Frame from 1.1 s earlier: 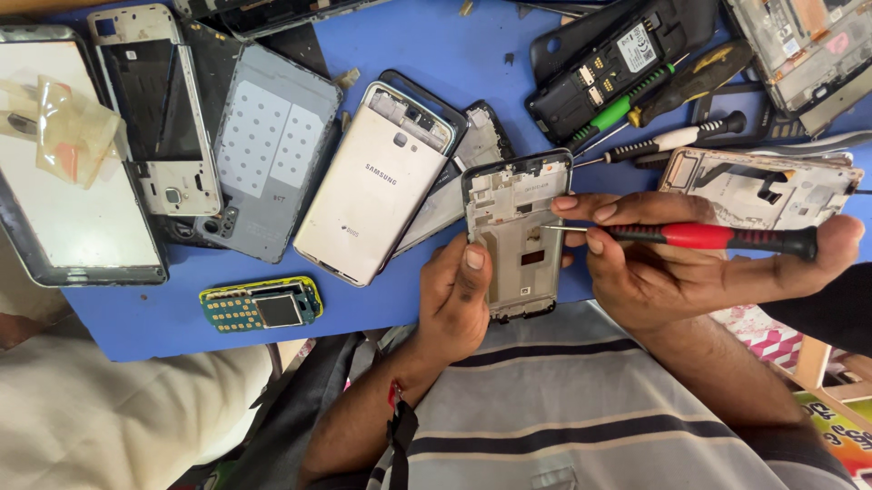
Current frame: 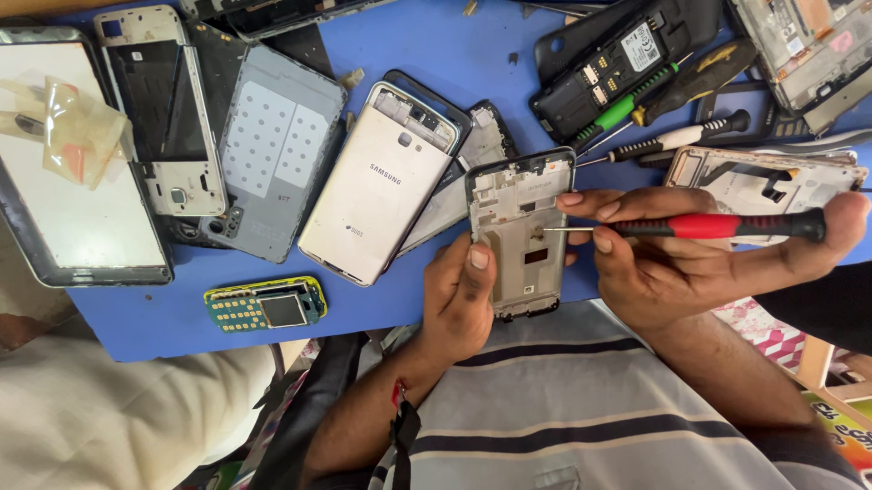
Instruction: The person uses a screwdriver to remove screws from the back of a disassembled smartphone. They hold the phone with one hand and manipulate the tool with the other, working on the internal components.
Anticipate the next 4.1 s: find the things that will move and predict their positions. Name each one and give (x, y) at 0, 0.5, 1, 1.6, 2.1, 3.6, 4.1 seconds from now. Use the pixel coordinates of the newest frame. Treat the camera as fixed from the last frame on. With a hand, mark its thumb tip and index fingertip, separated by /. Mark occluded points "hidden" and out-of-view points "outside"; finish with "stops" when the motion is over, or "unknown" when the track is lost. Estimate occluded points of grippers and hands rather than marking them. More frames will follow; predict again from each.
red and black screwdriver: (695, 226) (685, 242) (677, 237) (678, 229) (677, 238) (690, 228) (676, 233)
left hand: (479, 248)/(516, 251) (479, 254)/(511, 263) (475, 252)/(501, 273) (471, 250)/(511, 234) (477, 251)/(512, 254) (477, 251)/(518, 237) (480, 256)/(525, 237)
right hand: (601, 228)/(798, 225) (587, 236)/(768, 247) (582, 225)/(753, 237) (591, 222)/(792, 220) (578, 225)/(769, 240) (587, 226)/(778, 219) (575, 225)/(768, 233)

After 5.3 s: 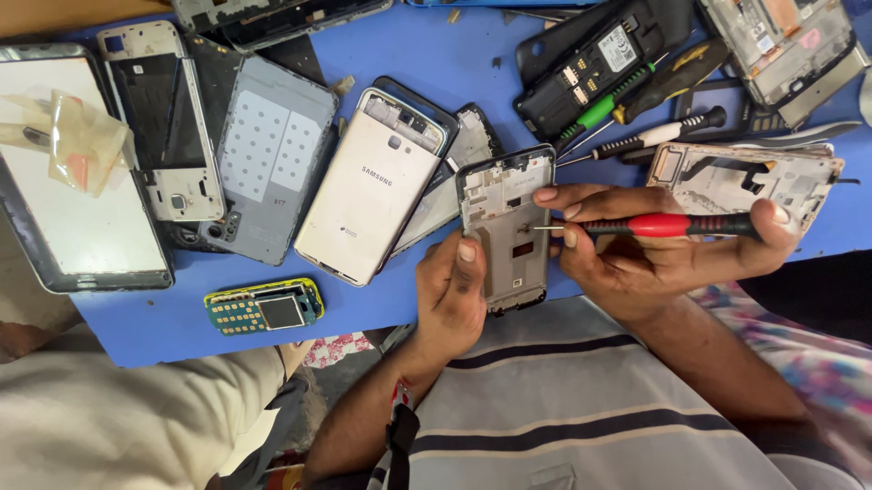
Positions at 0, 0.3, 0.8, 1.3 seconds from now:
red and black screwdriver: (651, 225) (655, 226) (666, 215) (671, 225)
left hand: (465, 244)/(493, 266) (464, 242)/(499, 257) (462, 246)/(512, 228) (468, 245)/(520, 215)
right hand: (563, 221)/(703, 210) (563, 225)/(722, 214) (579, 219)/(756, 189) (586, 218)/(769, 209)

